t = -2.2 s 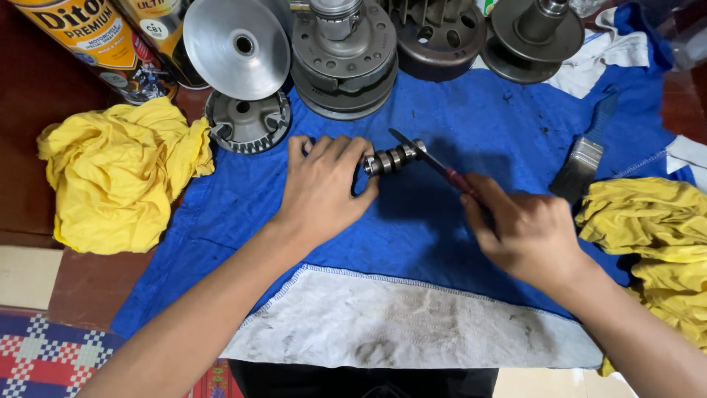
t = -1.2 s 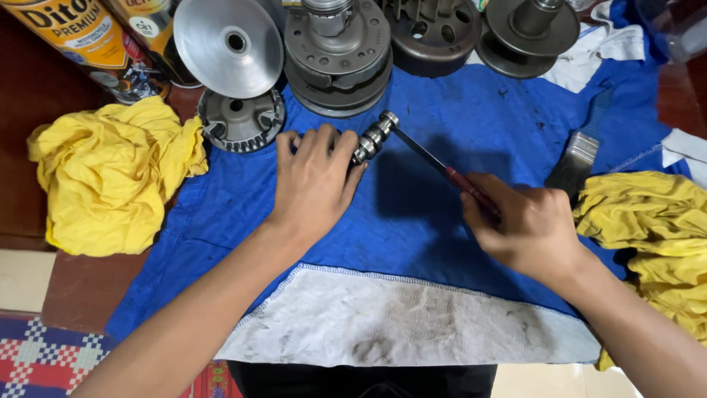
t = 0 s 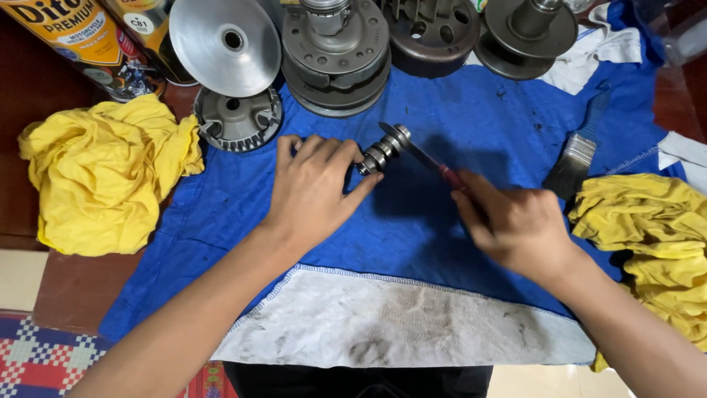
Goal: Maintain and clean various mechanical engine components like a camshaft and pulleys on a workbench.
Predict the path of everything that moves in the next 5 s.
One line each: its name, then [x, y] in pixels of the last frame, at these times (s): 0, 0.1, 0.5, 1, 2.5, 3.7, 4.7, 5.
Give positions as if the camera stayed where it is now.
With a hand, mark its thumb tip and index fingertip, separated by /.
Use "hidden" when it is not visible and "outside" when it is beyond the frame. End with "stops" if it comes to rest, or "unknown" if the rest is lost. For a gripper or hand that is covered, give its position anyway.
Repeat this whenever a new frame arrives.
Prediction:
left hand: [374, 179]/[356, 161] [376, 182]/[359, 163] [373, 169]/[354, 159] [363, 153]/[348, 155] [367, 173]/[360, 157] [381, 175]/[353, 164] [365, 174]/[349, 153] [366, 158]/[349, 162]

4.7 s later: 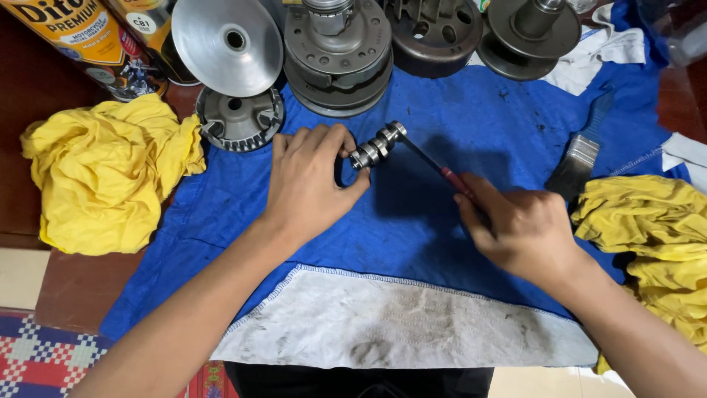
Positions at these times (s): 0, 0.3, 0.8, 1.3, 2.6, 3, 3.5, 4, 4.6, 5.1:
left hand: [365, 175]/[349, 153] [367, 159]/[349, 162] [361, 173]/[352, 143] [368, 160]/[346, 157] [372, 164]/[347, 158] [375, 166]/[347, 155] [367, 176]/[347, 151] [372, 176]/[353, 151] [376, 170]/[352, 157] [372, 162]/[350, 166]
right hand: [462, 197]/[468, 178] [467, 195]/[471, 175] [465, 198]/[468, 178] [461, 202]/[464, 182] [461, 198]/[465, 175] [454, 204]/[452, 181] [456, 203]/[455, 187] [460, 202]/[458, 184] [457, 207]/[460, 186] [454, 212]/[455, 190]

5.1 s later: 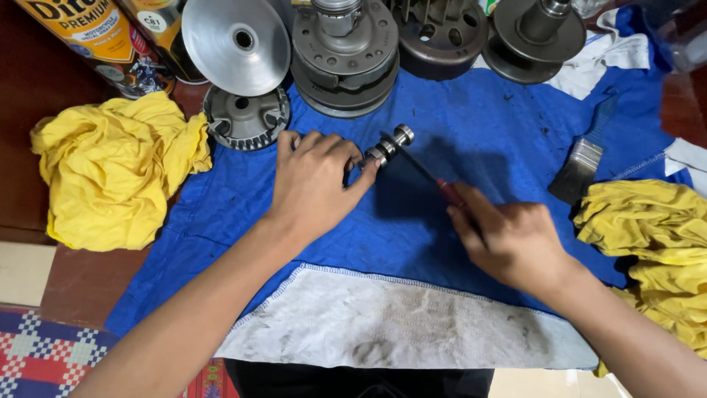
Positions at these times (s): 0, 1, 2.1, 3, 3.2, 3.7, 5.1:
steel camshaft: [387, 148] [381, 147] [381, 141] [385, 144] [383, 146] [382, 146] [401, 169]
left hand: [375, 163]/[354, 167] [371, 179]/[357, 147] [369, 157]/[351, 160] [373, 163]/[351, 163] [375, 167]/[352, 161] [366, 175]/[358, 147] [394, 201]/[367, 176]
right hand: [456, 213]/[457, 192] [457, 215]/[463, 200] [459, 204]/[445, 172] [449, 212]/[433, 180] [454, 212]/[437, 179] [456, 208]/[444, 176] [450, 210]/[438, 176]

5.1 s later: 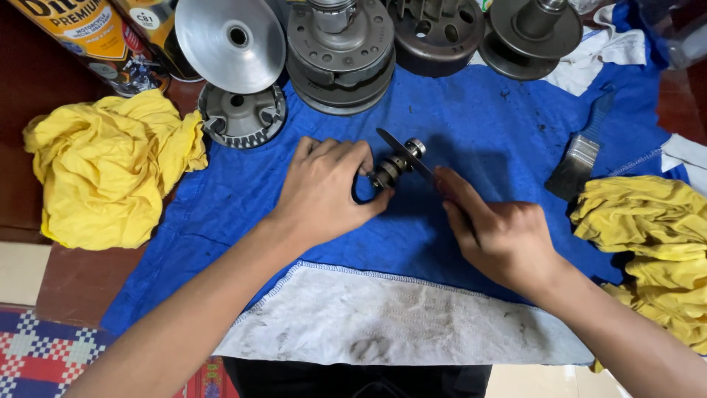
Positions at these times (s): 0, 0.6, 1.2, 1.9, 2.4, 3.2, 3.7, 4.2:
steel camshaft: [397, 165] [379, 144] [375, 136] [381, 145] [376, 142] [382, 142] [386, 150] [377, 135]
left hand: [391, 198]/[363, 172] [377, 171]/[349, 157] [367, 152]/[345, 150] [374, 173]/[353, 155] [367, 173]/[348, 144] [359, 170]/[356, 152] [372, 175]/[357, 158] [373, 168]/[360, 155]
right hand: [447, 206]/[434, 172] [443, 211]/[430, 178] [452, 209]/[449, 180] [448, 212]/[445, 182] [445, 207]/[441, 179] [452, 204]/[451, 178] stops

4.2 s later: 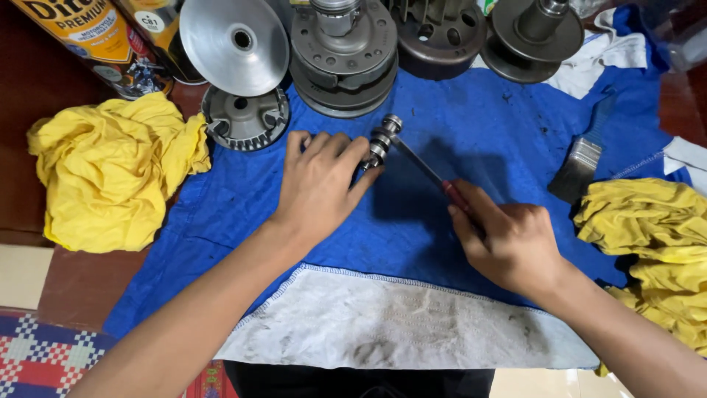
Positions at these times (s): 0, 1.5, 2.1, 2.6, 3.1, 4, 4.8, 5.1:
steel camshaft: [381, 142] [381, 145] [381, 145] [383, 145] [385, 146] [384, 145] [388, 147] [393, 152]
red-handled knife: [444, 186] [430, 195] [432, 191] stops
left hand: [376, 174]/[364, 161] [371, 172]/[351, 156] [375, 177]/[355, 150] [365, 176]/[357, 151] [379, 180]/[355, 164] [373, 169]/[355, 162] [367, 174]/[359, 153] [371, 178]/[369, 162]
right hand: [455, 212]/[454, 188] [442, 221]/[436, 197] [447, 221]/[442, 196] [440, 222]/[437, 199] [448, 216]/[447, 193] [452, 215]/[449, 195] stops

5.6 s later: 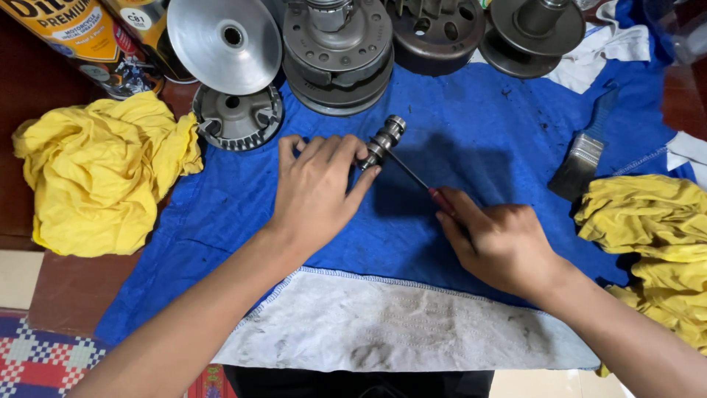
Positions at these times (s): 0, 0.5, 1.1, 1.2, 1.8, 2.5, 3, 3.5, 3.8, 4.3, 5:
steel camshaft: [381, 142] [382, 140] [386, 150] [383, 150] [384, 146] [383, 147] [387, 149] [390, 153] [396, 157] [376, 138] [379, 135]

